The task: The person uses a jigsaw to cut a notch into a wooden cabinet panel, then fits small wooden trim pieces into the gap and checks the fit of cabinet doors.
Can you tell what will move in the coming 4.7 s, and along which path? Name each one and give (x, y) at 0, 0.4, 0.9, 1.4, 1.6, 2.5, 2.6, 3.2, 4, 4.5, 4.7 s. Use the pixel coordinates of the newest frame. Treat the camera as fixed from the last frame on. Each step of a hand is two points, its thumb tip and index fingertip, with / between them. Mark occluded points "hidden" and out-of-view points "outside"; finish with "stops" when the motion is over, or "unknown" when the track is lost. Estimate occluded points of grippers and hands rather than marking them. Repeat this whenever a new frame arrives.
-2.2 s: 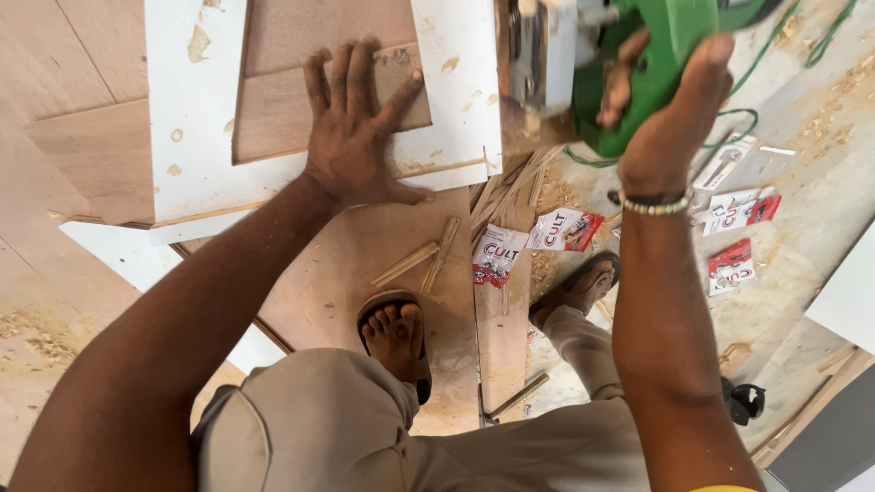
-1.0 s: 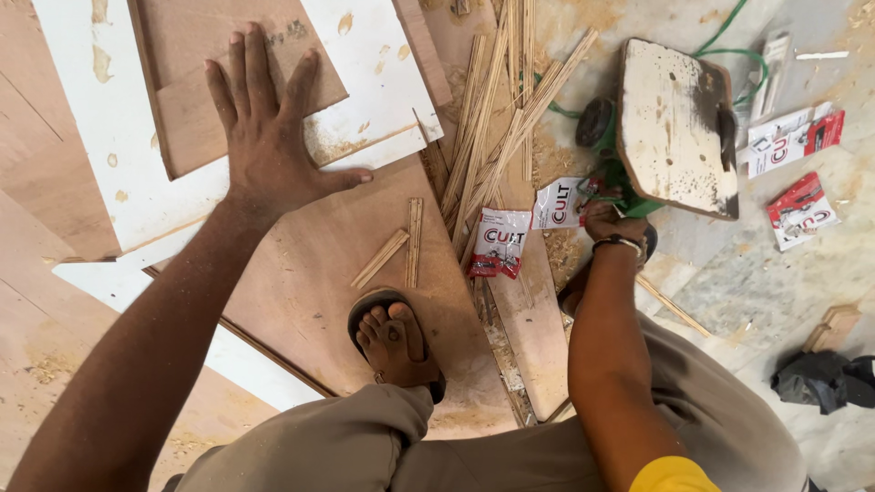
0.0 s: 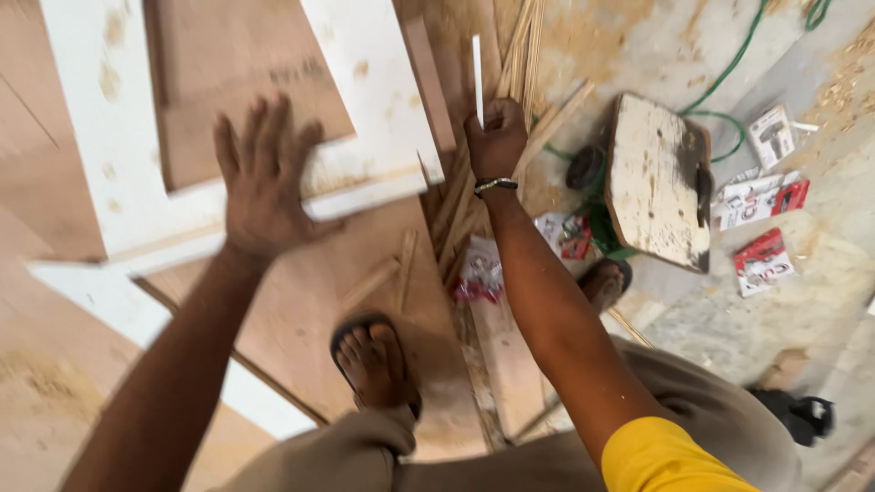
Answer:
thin white-faced plywood strip: (477, 85) (522, 158) (555, 278) (543, 405) outside hidden hidden hidden hidden hidden hidden
bunch of short plywood trim pieces: (390, 279) (390, 279) (411, 256) (405, 304) outside hidden hidden hidden hidden hidden hidden
left hand: (362, 217)/(311, 118) (393, 241)/(331, 187) (402, 290)/(376, 269) (426, 337)/(420, 324) outside unknown
right hand: (471, 112)/(485, 119) (515, 197)/(530, 196) (588, 323)/(559, 307) (546, 477)/(551, 441) outside unknown

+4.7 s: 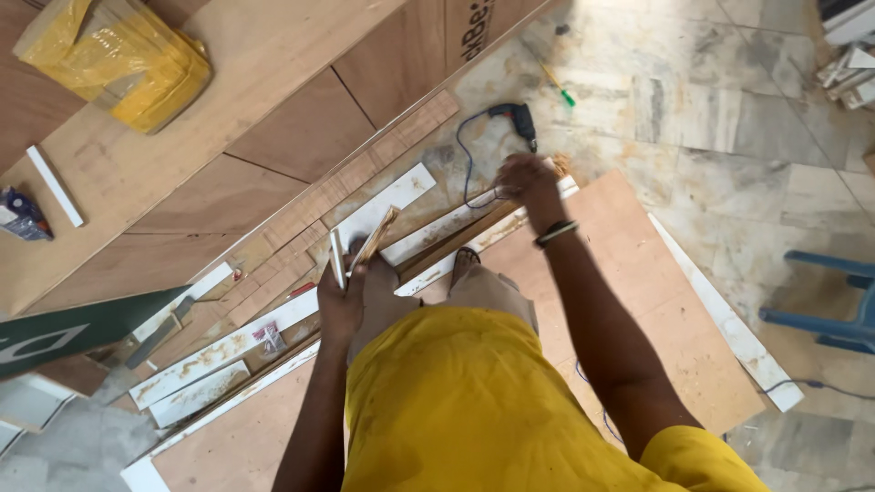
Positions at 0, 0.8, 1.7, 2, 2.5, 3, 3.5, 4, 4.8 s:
thin white-faced plywood strip: (373, 241) (382, 158) (373, 84) (350, 70) (348, 60) (353, 79) hidden hidden hidden
bunch of short plywood trim pieces: (338, 260) (368, 160) (357, 181) (343, 153) (338, 148) (338, 144) (338, 167) (347, 161) (345, 164)
plain plywood cabinet door: (304, 130) (304, 130) (304, 130) (304, 130) (294, 120) (298, 127) (314, 160) (323, 172) (342, 174)
plywood cabinet door with lettering inside: (396, 61) (396, 61) (396, 61) (396, 61) (396, 61) (396, 61) (396, 61) (410, 59) (470, 91)
left hand: (362, 263)/(357, 259) (374, 167)/(371, 158) (365, 179)/(368, 177) (351, 153)/(355, 150) (347, 146)/(350, 146) (351, 137)/(351, 137) (358, 156)/(337, 167) (362, 157)/(339, 165) (361, 151)/(330, 163)
right hand: (520, 166)/(512, 164) (402, 172)/(394, 149) (363, 89)/(362, 85) (349, 79)/(342, 66) (345, 69)/(339, 64) (351, 80)/(339, 80) (354, 145)/(348, 143) (362, 102)/(357, 92) (433, 129)/(441, 121)

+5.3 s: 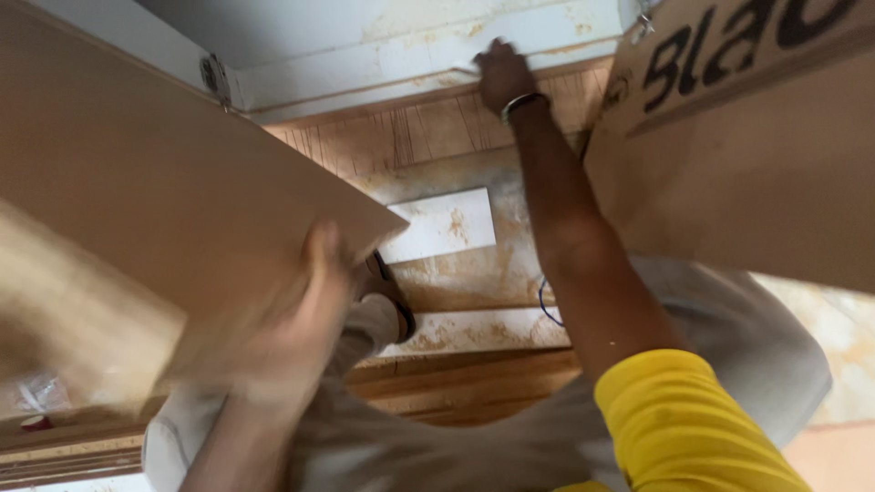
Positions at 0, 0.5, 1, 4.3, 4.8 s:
thin white-faced plywood strip: (485, 72) (448, 79) (443, 77) hidden hidden
bunch of short plywood trim pieces: hidden hidden hidden (412, 107) (453, 104)
plain plywood cabinet door: (164, 219) (183, 223) (183, 223) (265, 136) outside
plywood cabinet door with lettering inside: (745, 150) (745, 150) (745, 150) (516, 109) (548, 105)
left hand: (329, 289)/(286, 253) (338, 311)/(302, 295) (359, 272)/(312, 257) (417, 105)/(404, 95) (429, 126)/(432, 105)
right hand: (488, 73)/(481, 58) (445, 77)/(439, 76) (442, 78)/(439, 76) (498, 79)/(513, 84) (467, 119)/(467, 74)

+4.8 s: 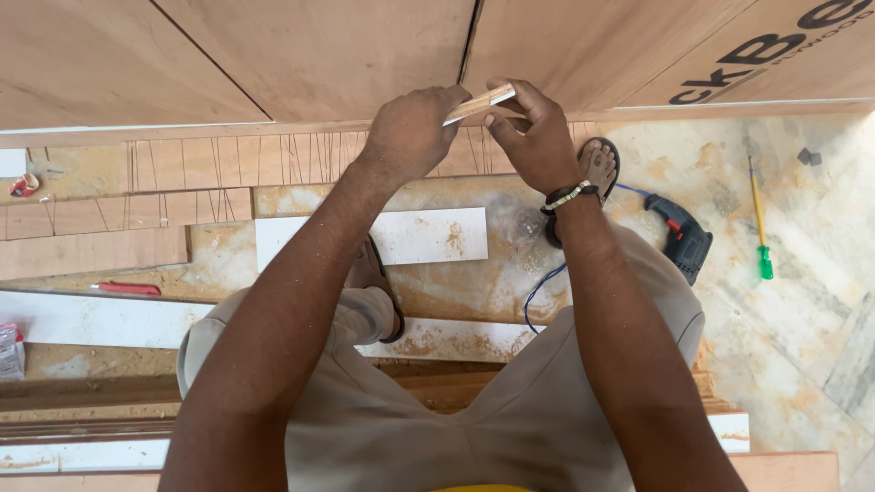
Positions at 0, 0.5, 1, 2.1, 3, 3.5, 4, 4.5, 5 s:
bunch of short plywood trim pieces: (476, 105) (444, 84) (455, 91) outside outside (468, 240) (413, 248) (406, 198) (411, 202)
plywood cabinet door with lettering inside: (574, 48) (574, 48) (574, 48) outside outside stops
left hand: (454, 120)/(458, 105) (425, 96)/(423, 84) (432, 104)/(434, 94) outside (390, 15)/(401, 10) (456, 249)/(453, 228) (420, 264)/(404, 247) (398, 214)/(387, 202) (402, 219)/(395, 200)
right hand: (486, 117)/(490, 83) (496, 113)/(506, 73) (497, 107)/(507, 69) outside (438, 77)/(449, 27) (536, 283)/(550, 224) (415, 261)/(424, 240) outside outside

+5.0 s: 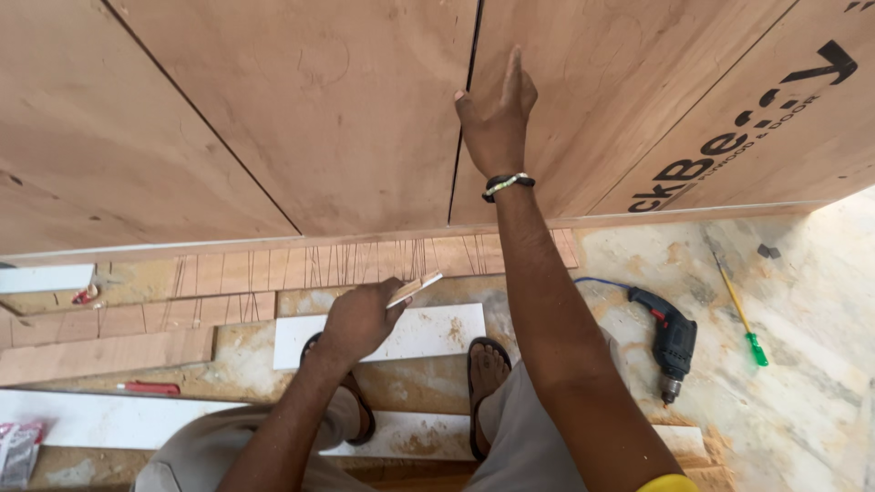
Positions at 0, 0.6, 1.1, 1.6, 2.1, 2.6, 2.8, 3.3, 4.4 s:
bunch of short plywood trim pieces: (413, 290) (406, 297) (406, 299) (463, 267) (516, 237) (556, 250) (562, 250) (557, 233) (584, 163)
left hand: (406, 302)/(400, 289) (400, 310)/(390, 302) (401, 314)/(391, 300) (390, 352)/(379, 287) (420, 276)/(386, 265) (464, 232)/(421, 230) (502, 243)/(455, 237) (520, 251)/(476, 230) (506, 148)/(481, 108)
right hand: (460, 98)/(523, 46) (467, 129)/(492, 76) (447, 160)/(454, 165) (399, 356)/(396, 339) (534, 258)/(547, 259) (571, 267)/(582, 275) (574, 264)/(583, 271) (572, 248)/(581, 255) (574, 199)/(567, 204)

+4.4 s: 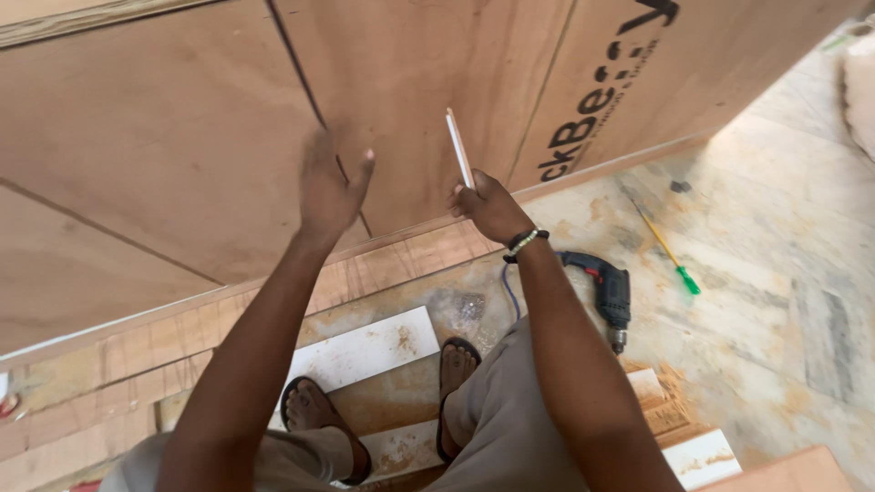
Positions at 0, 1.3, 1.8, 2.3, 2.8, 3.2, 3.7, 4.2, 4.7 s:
bunch of short plywood trim pieces: (459, 150) (275, 260) (266, 267) (147, 372) hidden hidden hidden hidden hidden
left hand: (372, 155)/(337, 121) (284, 280)/(292, 274) (265, 270)/(289, 304) (142, 376)/(182, 376) unknown
right hand: (459, 188)/(456, 193) (328, 304)/(327, 294) (395, 310)/(391, 295) (192, 315)/(199, 314) unknown

